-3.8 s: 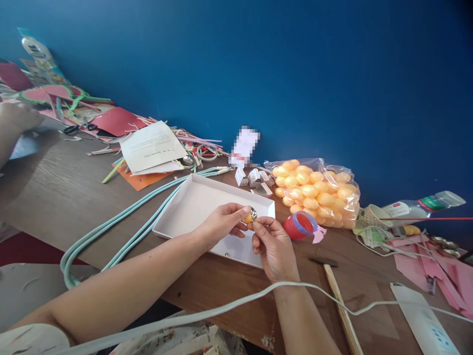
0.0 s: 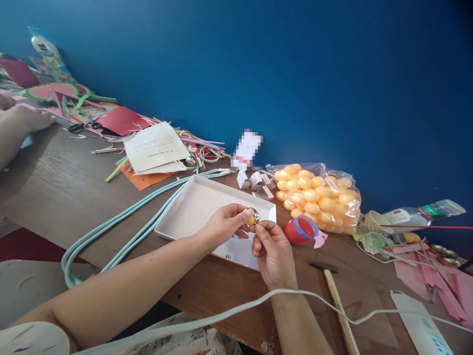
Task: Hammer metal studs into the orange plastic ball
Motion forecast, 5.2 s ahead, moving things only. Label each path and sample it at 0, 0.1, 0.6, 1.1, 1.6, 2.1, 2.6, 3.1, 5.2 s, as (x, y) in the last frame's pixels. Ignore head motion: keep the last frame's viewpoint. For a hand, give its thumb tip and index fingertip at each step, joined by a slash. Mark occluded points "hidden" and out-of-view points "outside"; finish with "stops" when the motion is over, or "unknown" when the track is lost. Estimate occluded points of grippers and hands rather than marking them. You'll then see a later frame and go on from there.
small hammer with wooden handle: (339, 307) (339, 307) (339, 307) (339, 307) (339, 307) (339, 307) (339, 307) (339, 307) (274, 283)
left hand: (256, 209)/(253, 217) (257, 209)/(252, 217) (257, 211)/(253, 216) (259, 215)/(255, 216) (254, 210)/(257, 224) (258, 213)/(258, 226) (248, 207)/(258, 220) (255, 211)/(259, 224) (248, 207)/(250, 218)
right hand: (259, 226)/(260, 227) (259, 226)/(260, 228) (258, 226)/(260, 227) (258, 226)/(263, 229) (268, 223)/(265, 228) (261, 225)/(265, 229) (275, 224)/(270, 223) (258, 225)/(264, 219) (272, 300)/(266, 296)

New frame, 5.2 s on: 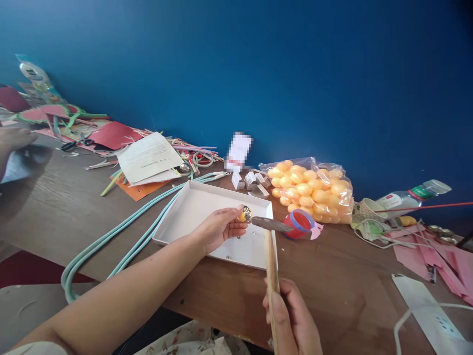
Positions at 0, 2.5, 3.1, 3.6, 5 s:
orange plastic ball with metal studs: (244, 213) (246, 204) (230, 198) (232, 199) (242, 216)
small hammer with wooden handle: (272, 276) (341, 307) (327, 300) stops
small metal stud: hidden hidden hidden (252, 230) (248, 219)
left hand: (242, 206)/(245, 216) (241, 203)/(249, 200) (225, 188)/(234, 199) (228, 189)/(236, 200) (245, 204)/(247, 220)
right hand: (272, 293)/(266, 291) (338, 303)/(343, 293) (255, 230)/(249, 230) (257, 233)/(252, 231) (251, 221)/(253, 219)

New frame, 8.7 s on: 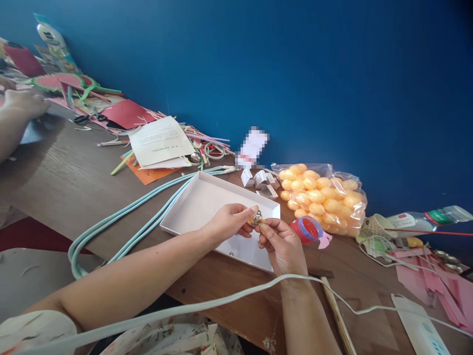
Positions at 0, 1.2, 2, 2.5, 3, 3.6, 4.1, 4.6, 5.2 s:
orange plastic ball with metal studs: (255, 218) (254, 220) (250, 208) (250, 210) (256, 214) (254, 212) (254, 213) (254, 211) (252, 209)
small hammer with wooden handle: (336, 312) (336, 312) (336, 312) (312, 300) (290, 289) (269, 271) (269, 272) (271, 268) (269, 263)
left hand: (261, 206)/(256, 220) (262, 205)/(258, 224) (249, 195)/(256, 213) (250, 198)/(254, 212) (256, 209)/(258, 211) (257, 210)/(259, 211) (258, 210)/(260, 211) (257, 209)/(258, 208) (257, 208)/(257, 207)
right hand: (262, 224)/(263, 224) (263, 222)/(265, 225) (330, 264)/(329, 257) unknown

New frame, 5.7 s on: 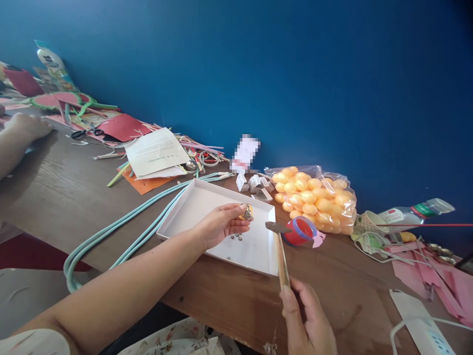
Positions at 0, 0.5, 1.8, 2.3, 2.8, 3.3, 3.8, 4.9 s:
orange plastic ball with metal studs: (246, 212) (245, 214) (243, 210) (244, 214) (250, 222) (249, 224) stops
small hammer with wooden handle: (284, 276) (322, 315) (317, 291) (317, 291) (317, 291) (317, 291) (317, 291) hidden
left hand: (248, 206)/(251, 211) (247, 206)/(249, 211) (242, 202)/(249, 213) (244, 206)/(248, 216) (254, 212)/(253, 223) (255, 211)/(252, 227) stops
right hand: (289, 291)/(284, 283) (324, 326)/(330, 316) (260, 227)/(259, 229) (263, 225)/(260, 229) (260, 226)/(260, 225) (259, 226)/(258, 227) stops

